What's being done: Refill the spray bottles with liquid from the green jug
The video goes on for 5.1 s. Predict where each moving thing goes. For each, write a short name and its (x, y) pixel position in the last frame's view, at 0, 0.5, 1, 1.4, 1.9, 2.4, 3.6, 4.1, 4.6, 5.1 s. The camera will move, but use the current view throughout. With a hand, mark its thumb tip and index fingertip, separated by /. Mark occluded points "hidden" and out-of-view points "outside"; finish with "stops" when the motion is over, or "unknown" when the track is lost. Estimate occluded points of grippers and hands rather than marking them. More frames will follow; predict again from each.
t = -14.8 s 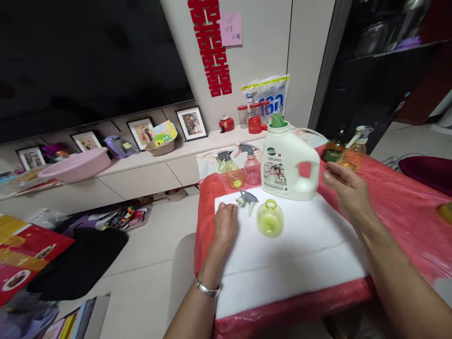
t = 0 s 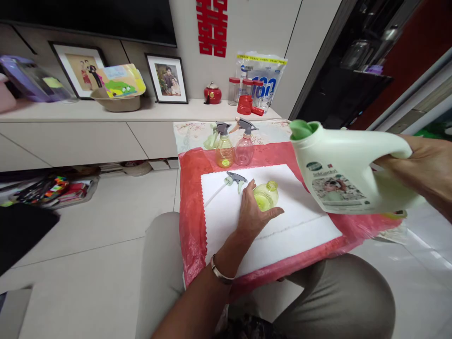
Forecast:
pale green detergent jug: (350, 172) (315, 154) (305, 160) (316, 154) stops
grey and green trigger spray head: (235, 180) (235, 180) (235, 180) (235, 180) (237, 180) (234, 183) (348, 178) (311, 169) (276, 175) (272, 176)
left hand: (283, 208)/(255, 181) (237, 185)/(236, 180) (240, 191)/(237, 184) (243, 195)/(238, 187) (241, 193)/(239, 187) (225, 190)/(230, 187) (302, 172)/(292, 169) (266, 195)/(265, 179) (271, 195)/(266, 182) (271, 194)/(265, 180)
right hand: (375, 162)/(371, 150) (322, 163)/(325, 162) (307, 168)/(309, 167) (317, 176)/(315, 163) (341, 176)/(337, 162) (352, 172)/(345, 164) (347, 182)/(356, 170) (319, 175)/(317, 164) (285, 178)/(278, 166) (276, 181)/(275, 163)

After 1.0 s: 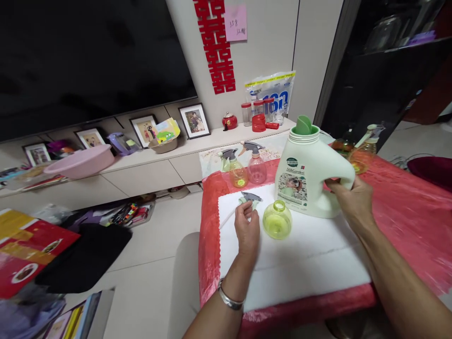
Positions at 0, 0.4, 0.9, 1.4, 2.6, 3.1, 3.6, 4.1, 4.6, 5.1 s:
grey and green trigger spray head: (249, 199) (249, 199) (252, 199) (247, 203) (353, 196) (311, 187) (281, 194) stops
left hand: (253, 211)/(250, 204) (258, 215)/(252, 207) (256, 212)/(254, 206) (238, 210)/(242, 207) (281, 196)/(280, 191) (275, 216)/(272, 198) (281, 215)/(275, 201) (280, 214)/(274, 199) (281, 216)/(272, 198) (282, 216)/(276, 197)
right hand: (326, 181)/(331, 178) (338, 190)/(336, 174) (369, 188)/(367, 169) (381, 183)/(372, 173) (349, 203)/(354, 188) (316, 195)/(312, 182) (287, 197)/(279, 185) (281, 201)/(278, 181) (282, 206)/(278, 188) (281, 208)/(281, 207)

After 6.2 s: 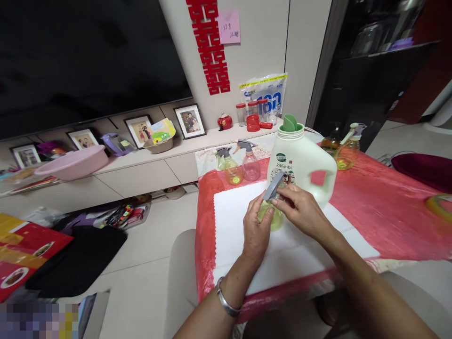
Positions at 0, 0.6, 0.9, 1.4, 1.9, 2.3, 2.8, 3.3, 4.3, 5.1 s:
left hand: (272, 207)/(272, 197) (272, 208)/(268, 194) (273, 206)/(266, 191) (273, 200)/(266, 192) (268, 200)/(266, 192) (273, 202)/(264, 191) (275, 205)/(259, 190) (274, 206)/(255, 190) stops
right hand: (274, 199)/(273, 200) (290, 186)/(290, 169) (285, 190)/(283, 177) (277, 202)/(271, 186) (275, 197)/(272, 175) (269, 198)/(281, 170) (268, 199)/(284, 166) (271, 199)/(283, 165) (271, 201)/(280, 167) (267, 199)/(287, 166)

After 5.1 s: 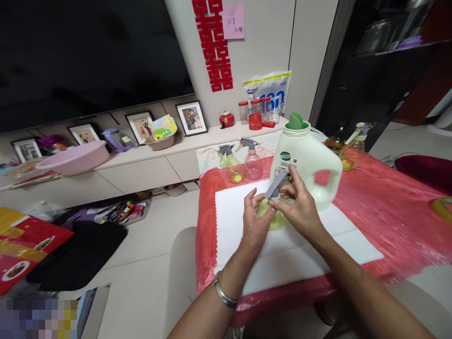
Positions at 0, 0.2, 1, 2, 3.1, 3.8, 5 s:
round yellow spray bottle body: (273, 215) (273, 215) (271, 215) (278, 206) hidden (377, 166) (376, 166)
grey and green trigger spray head: (276, 186) (277, 185) (277, 186) (289, 159) hidden (391, 142) (385, 145)
left hand: (277, 206)/(257, 189) (277, 206)/(257, 190) (282, 217)/(257, 194) (292, 226)/(270, 193) (279, 256)/(287, 236) (280, 254)/(291, 248) (268, 244)/(273, 222)
right hand: (270, 198)/(291, 165) (271, 199)/(291, 166) (272, 200)/(287, 166) (292, 202)/(287, 181) unknown

